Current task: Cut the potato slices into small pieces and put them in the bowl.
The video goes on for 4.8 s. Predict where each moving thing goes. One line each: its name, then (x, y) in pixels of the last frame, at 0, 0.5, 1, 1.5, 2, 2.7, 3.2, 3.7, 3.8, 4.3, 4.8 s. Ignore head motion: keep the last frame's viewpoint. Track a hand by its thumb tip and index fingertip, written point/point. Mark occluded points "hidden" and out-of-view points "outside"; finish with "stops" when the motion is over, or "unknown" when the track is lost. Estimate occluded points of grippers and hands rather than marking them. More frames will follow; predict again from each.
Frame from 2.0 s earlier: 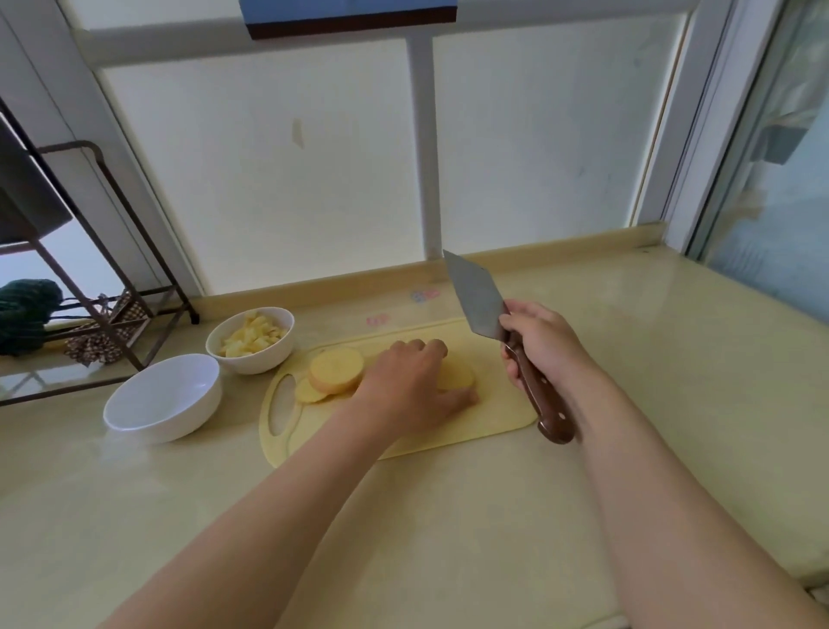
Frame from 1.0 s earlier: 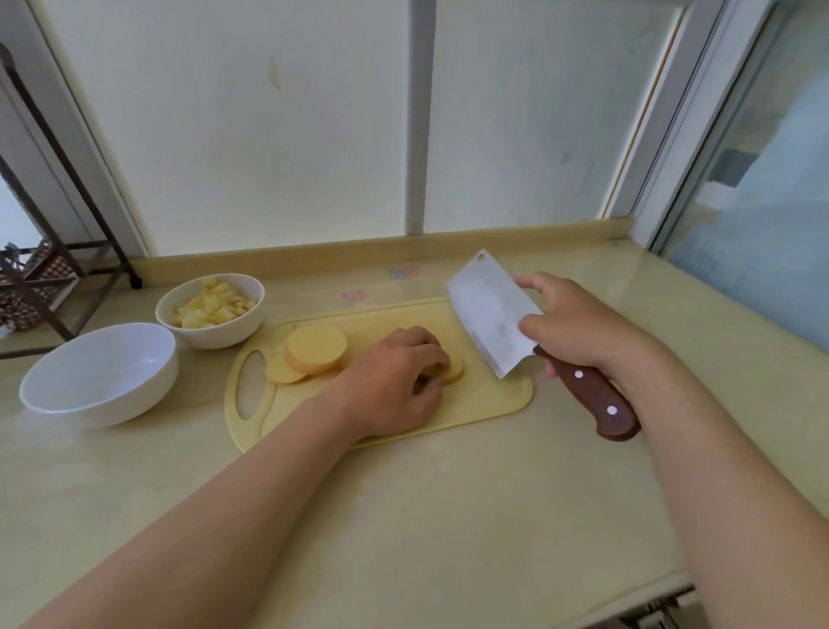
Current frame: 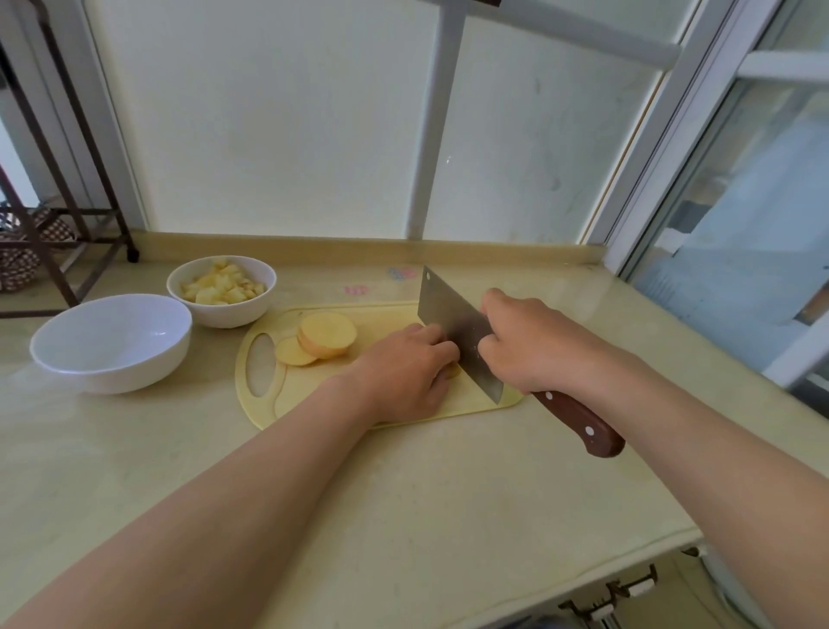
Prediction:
cleaver with a brown wooden handle: (474, 344) (486, 359) (469, 343) (462, 338) (466, 335) (463, 343) (472, 353) (436, 326) (437, 324) (458, 344) (450, 341)
yellow potato slices: (452, 366) (451, 368) (451, 367) (448, 364) (447, 365) (445, 369) (447, 370) (437, 368) stops
left hand: (450, 369)/(446, 369) (447, 370)/(448, 364) (452, 370)/(449, 371) (437, 373)/(435, 372) (437, 371)/(438, 371) (439, 370)/(445, 366) (440, 370)/(444, 368) (429, 375)/(446, 371) (429, 372)/(447, 368) (429, 367)/(433, 372) (422, 366)/(434, 369)
right hand: (491, 333)/(492, 333) (504, 362)/(462, 285) (487, 352)/(459, 276) (481, 344)/(451, 272) (488, 334)/(451, 265) (481, 338)/(444, 269) (489, 348)/(451, 279) (458, 331)/(433, 264) (455, 329)/(432, 261) (481, 344)/(446, 273) (472, 338)/(438, 269)

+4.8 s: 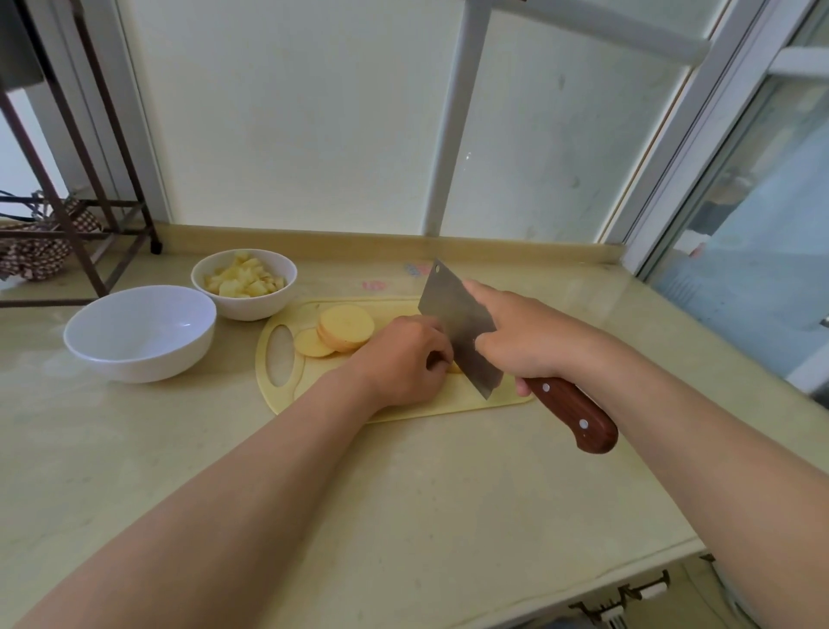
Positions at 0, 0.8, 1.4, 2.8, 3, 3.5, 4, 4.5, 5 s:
cleaver with a brown wooden handle: (470, 338) (453, 329) (470, 339) (458, 350) (452, 335) (493, 337) (513, 325) (512, 341) (517, 343)
left hand: (441, 363)/(452, 366) (443, 366)/(454, 367) (431, 360)/(437, 366) (425, 357)/(434, 366) (424, 357)/(432, 367) (426, 351)/(435, 352) (430, 338)/(439, 311) (455, 364)/(464, 332) (457, 363)/(461, 333)
right hand: (493, 336)/(459, 266) (474, 335)/(452, 264) (492, 340)/(461, 269) (475, 354)/(450, 281) (475, 341)/(449, 269) (508, 343)/(490, 304) (530, 337)/(511, 293) (530, 350)/(512, 296) (537, 354)/(516, 300)

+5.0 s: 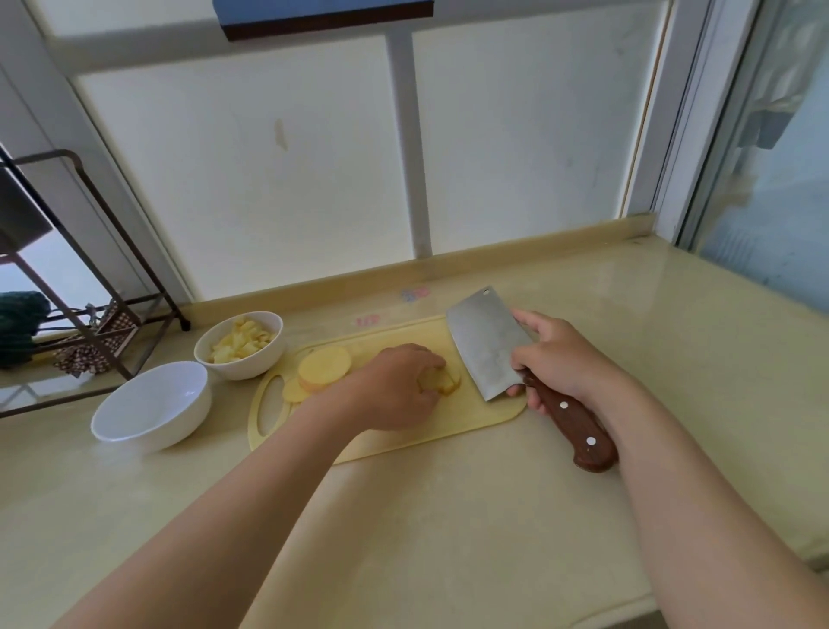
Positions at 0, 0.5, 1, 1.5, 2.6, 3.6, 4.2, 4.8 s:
cleaver with a brown wooden handle: (500, 357) (478, 357) (479, 356) (476, 373) (496, 391) (496, 322) (484, 355) (460, 358)
yellow potato slices: (440, 375) (431, 374) (435, 375) (430, 375) (450, 396) (447, 374) (444, 371) (432, 377)
left hand: (435, 388)/(443, 355) (430, 386)/(427, 359) (435, 389)/(428, 370) (419, 386)/(413, 382) (436, 397)/(481, 370) (446, 385)/(451, 370) (450, 382)/(429, 366) (421, 387)/(405, 398)
right hand: (521, 365)/(494, 310) (501, 356)/(467, 304) (501, 354)/(464, 300) (488, 373)/(475, 342) (510, 373)/(452, 345) (524, 312)/(531, 310) (514, 346)/(511, 351) (486, 344)/(491, 354)

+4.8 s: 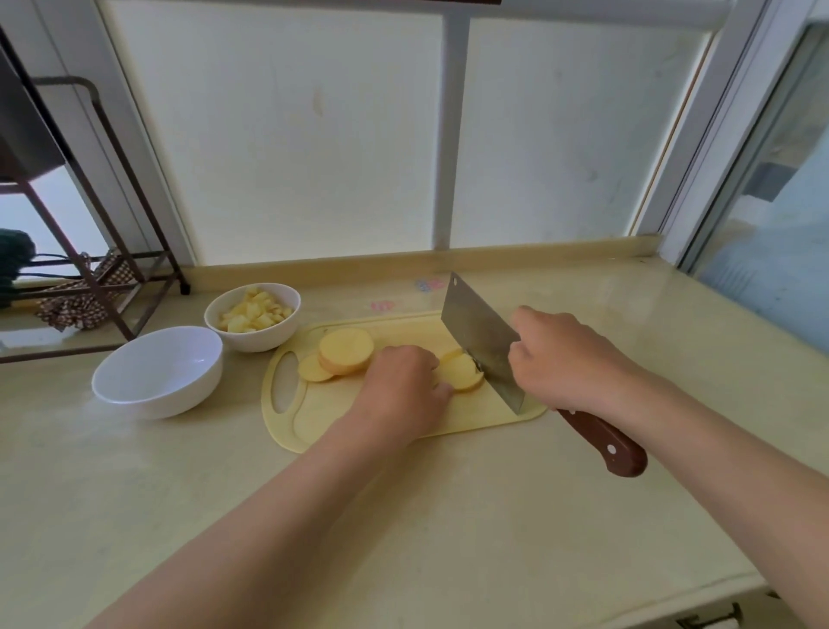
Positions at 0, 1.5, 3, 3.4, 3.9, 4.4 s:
cleaver with a brown wooden handle: (496, 353) (491, 362) (478, 362) (468, 371) (462, 341) (458, 355)
left hand: (446, 378)/(427, 388) (457, 381)/(460, 376) (443, 381)/(447, 384) (442, 380)/(443, 388) stops
right hand: (523, 342)/(530, 352) (519, 352)/(511, 350) (495, 362)/(465, 291) (485, 373)/(456, 302) (480, 344)/(451, 274) (479, 355)/(444, 284)

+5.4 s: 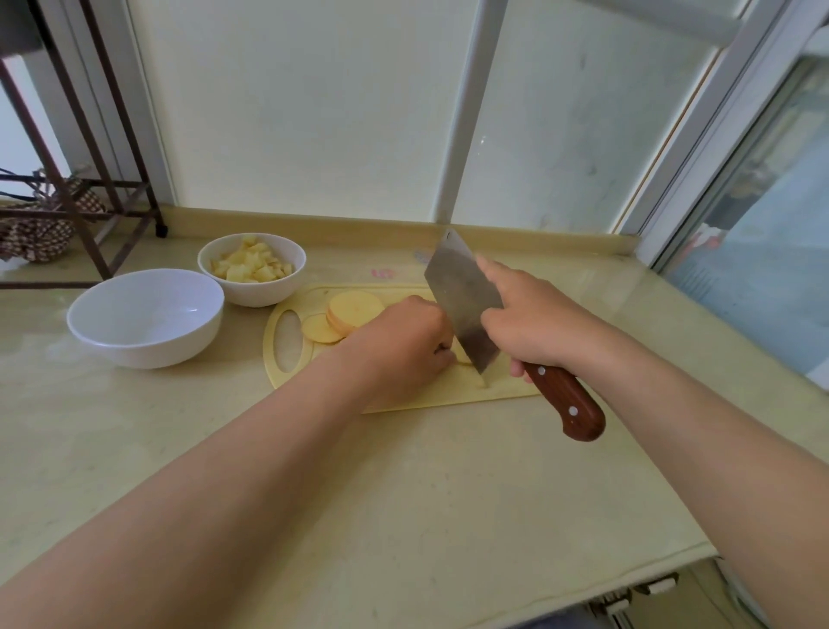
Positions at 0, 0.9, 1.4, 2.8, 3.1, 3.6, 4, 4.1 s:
cleaver with a brown wooden handle: (473, 311) (460, 331) (487, 302) (504, 359) (501, 355) (510, 355) (498, 316) (458, 297)
yellow potato slices: (461, 351) (439, 355) (457, 345) (479, 345) (484, 351) hidden hidden hidden
left hand: (448, 351)/(435, 356) (426, 344)/(424, 355) (414, 341)/(413, 357) (508, 343)/(482, 344) (500, 350)/(481, 346) (499, 334)/(485, 335) (482, 286)/(462, 303) (445, 264)/(427, 283)
right hand: (499, 316)/(474, 242) (482, 337)/(453, 259) (509, 304)/(490, 248) (521, 360)/(517, 348) (521, 364)/(520, 341) (524, 351)/(494, 334) (510, 314)/(495, 301) (469, 295)/(449, 264)

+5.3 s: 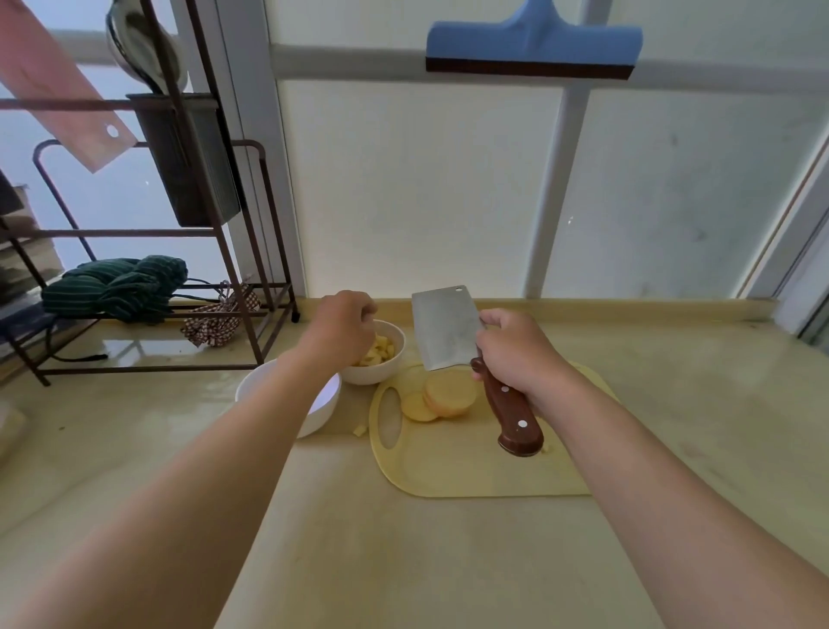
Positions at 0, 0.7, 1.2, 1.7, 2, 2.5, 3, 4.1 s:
cleaver with a brown wooden handle: (456, 341) (642, 410) (625, 407) (681, 407) (676, 429) (620, 453) (567, 457) (540, 410)
left hand: (362, 312)/(372, 307) (561, 422)/(564, 398) (557, 343)/(601, 364) (539, 388)/(556, 386) (552, 449)/(550, 408) (539, 438)/(523, 414) (511, 435)/(512, 416) (489, 367)/(465, 325)
right hand: (487, 337)/(466, 314) (683, 419)/(652, 392) (660, 413)/(641, 382) (727, 409)/(701, 377) (718, 420)/(685, 391) (659, 450)/(634, 448) (607, 465)/(596, 456) (575, 395)/(549, 377)

